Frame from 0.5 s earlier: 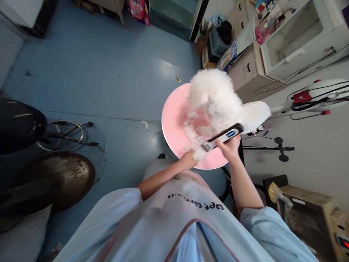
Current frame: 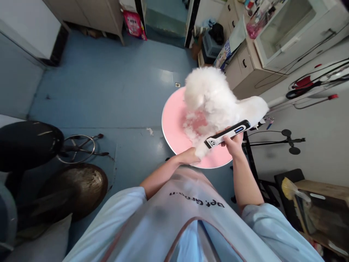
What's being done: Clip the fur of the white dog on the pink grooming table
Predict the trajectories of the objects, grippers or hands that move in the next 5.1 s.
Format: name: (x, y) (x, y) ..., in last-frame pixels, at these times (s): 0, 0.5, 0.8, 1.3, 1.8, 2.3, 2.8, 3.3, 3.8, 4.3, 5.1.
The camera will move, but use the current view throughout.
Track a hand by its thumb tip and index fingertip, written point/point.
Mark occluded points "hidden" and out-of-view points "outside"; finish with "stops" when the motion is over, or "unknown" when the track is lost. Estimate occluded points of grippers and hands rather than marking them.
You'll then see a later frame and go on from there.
black electric hair clipper: (227, 134) (225, 144) (233, 145) (229, 148) (220, 151) (227, 147) (218, 141) (235, 134) (203, 144) (197, 145) (206, 141)
white dog: (224, 108) (222, 110) (222, 112) (223, 114) (225, 117) (228, 116) (234, 116) (235, 113) (237, 113) (236, 114) (232, 113)
right hand: (218, 140)/(220, 135) (220, 145)/(223, 141) (224, 148)/(224, 143) (231, 147)/(226, 146) (221, 150)/(217, 148) (228, 145)/(224, 146) (221, 139)/(216, 140) (230, 132)/(231, 131) (202, 142)/(202, 136) (200, 144)/(196, 140) (207, 143)/(203, 139)

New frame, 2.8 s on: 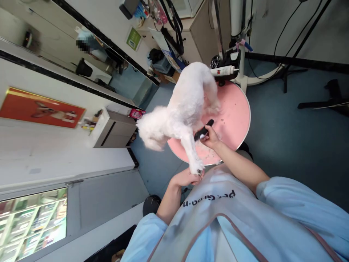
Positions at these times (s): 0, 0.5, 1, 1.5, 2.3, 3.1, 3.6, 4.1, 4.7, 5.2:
black electric hair clipper: (203, 130) (200, 116) (192, 147) (197, 148) (205, 135) (216, 121) (214, 108) (216, 97) (214, 91) (211, 88)
left hand: (200, 182)/(201, 178) (190, 186)/(192, 183) (190, 188)/(190, 184) (193, 185)/(192, 183) (203, 181)/(200, 180) (213, 170)/(210, 171) (217, 165)/(214, 164) (218, 153)/(214, 155) (221, 150)/(217, 152) (224, 149)/(220, 150)
right hand: (201, 128)/(202, 131) (193, 121)/(196, 118) (191, 147)/(184, 144) (198, 145)/(193, 145) (206, 135)/(201, 136) (216, 120)/(213, 124) (217, 109)/(212, 112) (218, 100)/(213, 102) (217, 97)/(211, 95) (211, 95)/(206, 91)

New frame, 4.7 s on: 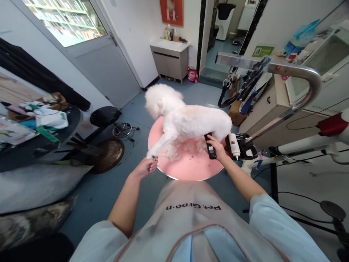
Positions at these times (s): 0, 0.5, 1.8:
black electric hair clipper: (210, 146) (207, 143) (202, 128)
left hand: (156, 165)/(155, 162) (159, 167)/(158, 164) (160, 170)/(161, 168)
right hand: (205, 150)/(206, 145) (202, 144)/(204, 139) (188, 135)/(192, 127)

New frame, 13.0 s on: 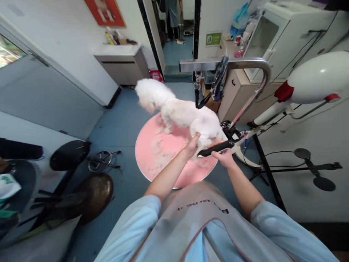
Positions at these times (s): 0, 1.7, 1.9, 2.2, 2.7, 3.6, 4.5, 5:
black electric hair clipper: (216, 148) (216, 135) (208, 141) (209, 146) (211, 142) (207, 150) (198, 150) (194, 150)
white dog: (183, 113) (178, 109) (177, 111) (178, 110) (181, 115) (190, 120) stops
left hand: (199, 132)/(205, 133) (203, 131)/(206, 134) (204, 132)/(205, 133) (198, 133)/(200, 139) (194, 147)/(196, 160) (189, 147)/(190, 162) (192, 162)/(186, 171) (188, 173)/(185, 173)
right hand: (213, 149)/(218, 143) (208, 135)/(213, 136) (201, 144)/(205, 140) (204, 149)/(207, 145) (207, 142)/(211, 139) (206, 148)/(207, 149) unknown

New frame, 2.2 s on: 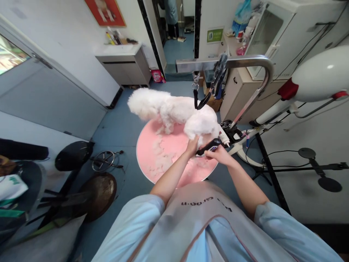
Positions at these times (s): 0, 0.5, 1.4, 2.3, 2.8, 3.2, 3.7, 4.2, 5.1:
black electric hair clipper: (209, 147) (212, 143) (208, 151) (199, 151) (194, 151) (201, 148) (205, 153) (209, 150) (207, 157)
white dog: (178, 110) (181, 115) (190, 121) (191, 121) (190, 121) (190, 117) (190, 118) (191, 116) (190, 113)
left hand: (198, 134)/(200, 140) (195, 148)/(197, 160) (190, 147)/(191, 163) (193, 163)/(186, 171) (189, 174)/(186, 174) (189, 174)/(190, 173) (189, 178)/(190, 176) (191, 175)/(190, 175) (193, 172)/(195, 173)
right hand: (205, 151)/(207, 146) (208, 143)/(212, 140) (206, 149)/(208, 149) unknown

